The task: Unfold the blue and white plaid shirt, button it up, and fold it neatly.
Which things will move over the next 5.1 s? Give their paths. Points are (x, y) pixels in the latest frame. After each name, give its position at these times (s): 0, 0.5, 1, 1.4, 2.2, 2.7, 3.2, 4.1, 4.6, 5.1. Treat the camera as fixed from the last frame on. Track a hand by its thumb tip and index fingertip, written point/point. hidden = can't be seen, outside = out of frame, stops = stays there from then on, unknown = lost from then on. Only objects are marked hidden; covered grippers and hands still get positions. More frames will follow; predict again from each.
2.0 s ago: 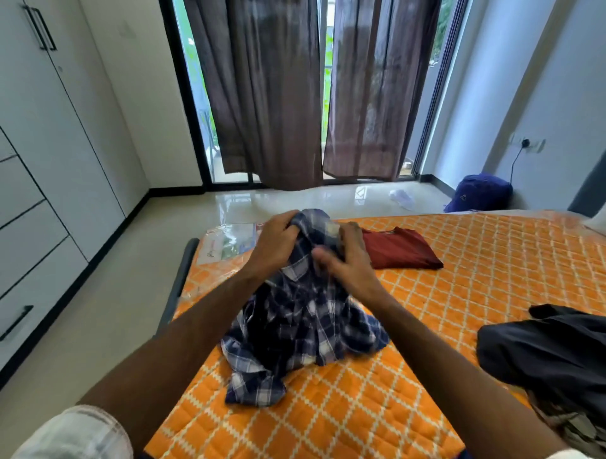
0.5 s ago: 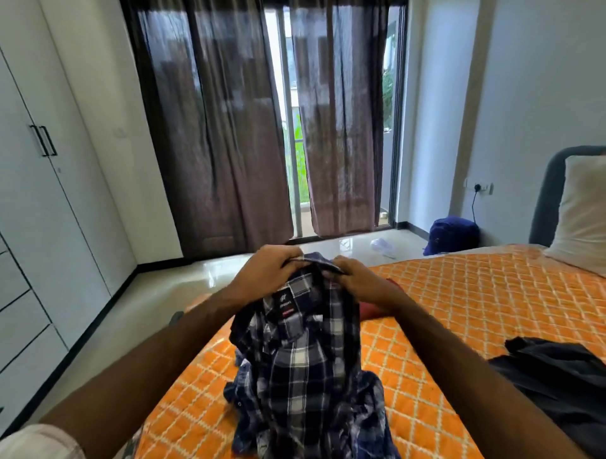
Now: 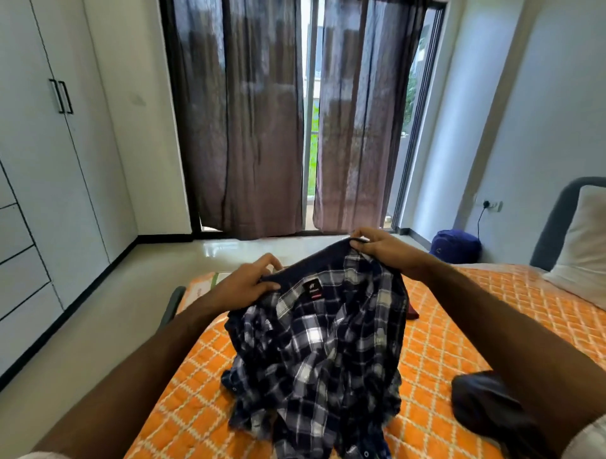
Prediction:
blue and white plaid shirt: (317, 350) (308, 338) (319, 314) (306, 315) (302, 294) (304, 296) (318, 292) (321, 267) (305, 339) (295, 363)
left hand: (277, 284)/(276, 273) (245, 250)/(262, 251) (289, 211)/(297, 206) (295, 183)/(283, 181) (296, 178)/(283, 173) (316, 187)/(296, 169) (286, 225)/(283, 213) unknown
right hand: (350, 244)/(350, 248) (368, 247)/(359, 246) (360, 207)/(344, 198) (334, 219)/(323, 222) (312, 175)/(319, 163) (319, 194)/(326, 182) (364, 168)/(363, 159) (475, 145)/(442, 143) (367, 221)/(358, 215) (331, 269)/(329, 265)

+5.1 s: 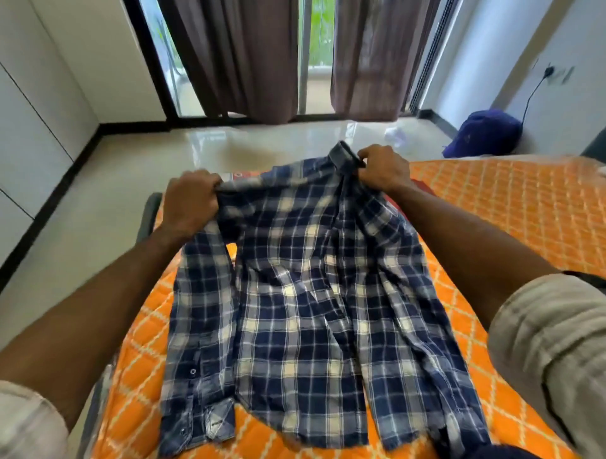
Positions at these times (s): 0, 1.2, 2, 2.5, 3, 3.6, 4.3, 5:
blue and white plaid shirt: (312, 298) (335, 289) (331, 283) (326, 293) (324, 285) (317, 281) (323, 353) (324, 333)
left hand: (206, 195)/(213, 186) (183, 316)/(172, 301) (261, 344)/(267, 339) (321, 395)/(327, 376) (295, 348)/(297, 348) (310, 373)/(309, 362) outside (391, 372)/(394, 360)
right hand: (361, 171)/(357, 164) (480, 346)/(471, 338) (443, 357)/(430, 351) (377, 391)/(365, 373) (363, 370)/(359, 358) (362, 346)/(362, 353) outside (439, 358)/(469, 342)

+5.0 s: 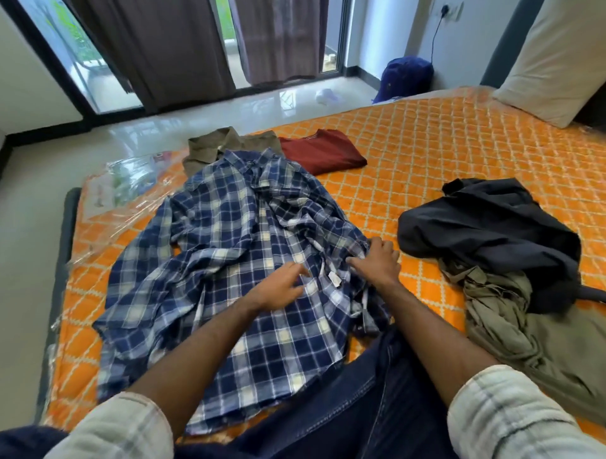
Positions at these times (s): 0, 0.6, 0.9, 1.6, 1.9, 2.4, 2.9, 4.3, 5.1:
blue and white plaid shirt: (246, 270) (256, 251) (253, 260) (252, 256) (248, 232) (255, 238) (259, 255) (263, 263) (258, 263)
left hand: (304, 285)/(309, 276) (361, 237)/(344, 241) (318, 243)/(321, 251) (305, 252)/(299, 256) (310, 282)/(303, 279) (316, 291)/(315, 292) (327, 331)/(318, 312) (285, 408)/(275, 397) (215, 376)/(237, 349)
right hand: (346, 266)/(370, 250) (350, 285)/(339, 266) (353, 272)/(364, 257) (374, 247)/(368, 241) (420, 216)/(431, 209) (360, 263)/(375, 238) (381, 238)/(381, 243) (350, 337)/(346, 314) (338, 328)/(324, 326)

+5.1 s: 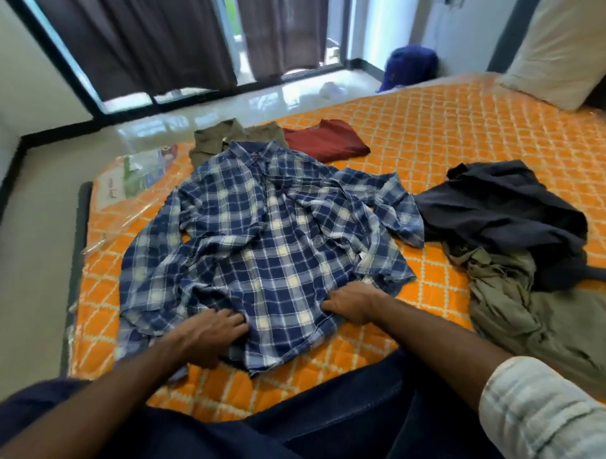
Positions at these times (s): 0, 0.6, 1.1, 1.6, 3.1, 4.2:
blue and white plaid shirt: (265, 246) (271, 269) (270, 266) (266, 264) (265, 261) (293, 236)
right hand: (343, 308)/(329, 307) (367, 344)/(363, 352) (390, 275)/(394, 261) (378, 277)/(384, 265) (311, 312)/(308, 310) (375, 282)/(396, 283)

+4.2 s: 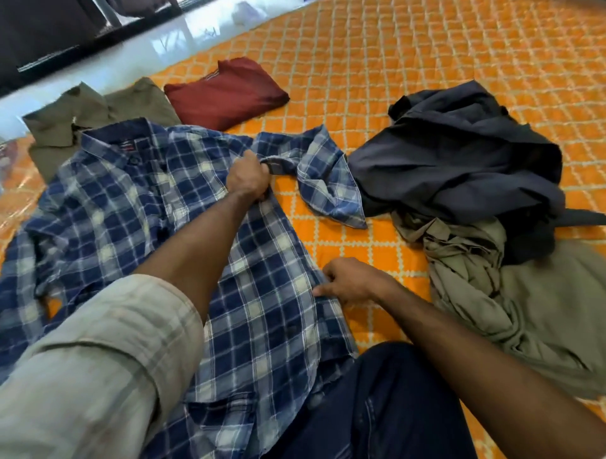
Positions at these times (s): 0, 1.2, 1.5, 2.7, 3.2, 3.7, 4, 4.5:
blue and white plaid shirt: (189, 256) (202, 259) (202, 261) (179, 288) (163, 308) (142, 315) (79, 365) (145, 320)
left hand: (260, 163)/(251, 165) (269, 164)/(261, 161) (267, 156)/(259, 154) (179, 319)/(178, 294) (63, 396)/(3, 361) (47, 420)/(30, 409) outside outside/(135, 440)
right hand: (312, 292)/(336, 288) (343, 299)/(354, 296) (343, 299)/(352, 289) (239, 357)/(239, 335) (180, 444)/(188, 427) (41, 411)/(54, 409) (41, 388)/(56, 409) (225, 380)/(228, 376)

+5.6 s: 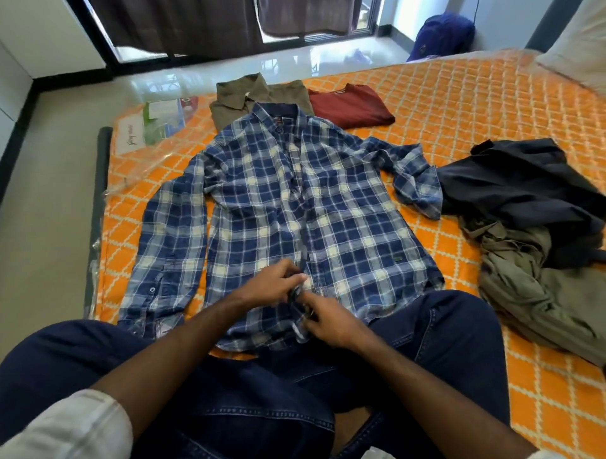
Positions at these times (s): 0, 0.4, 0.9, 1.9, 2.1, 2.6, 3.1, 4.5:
left hand: (304, 278)/(296, 280) (299, 278)/(294, 269) (313, 274)/(320, 272) (326, 274)/(320, 277) (323, 274)/(318, 277) (318, 270)/(319, 275) (319, 271)/(319, 275) (322, 245)/(319, 243)
right hand: (306, 320)/(293, 302) (332, 281)/(327, 280) (334, 278)/(334, 279) (332, 269)/(333, 266) (331, 272)/(331, 269) (327, 275)/(330, 274) (329, 273)/(331, 276) (328, 241)/(333, 241)

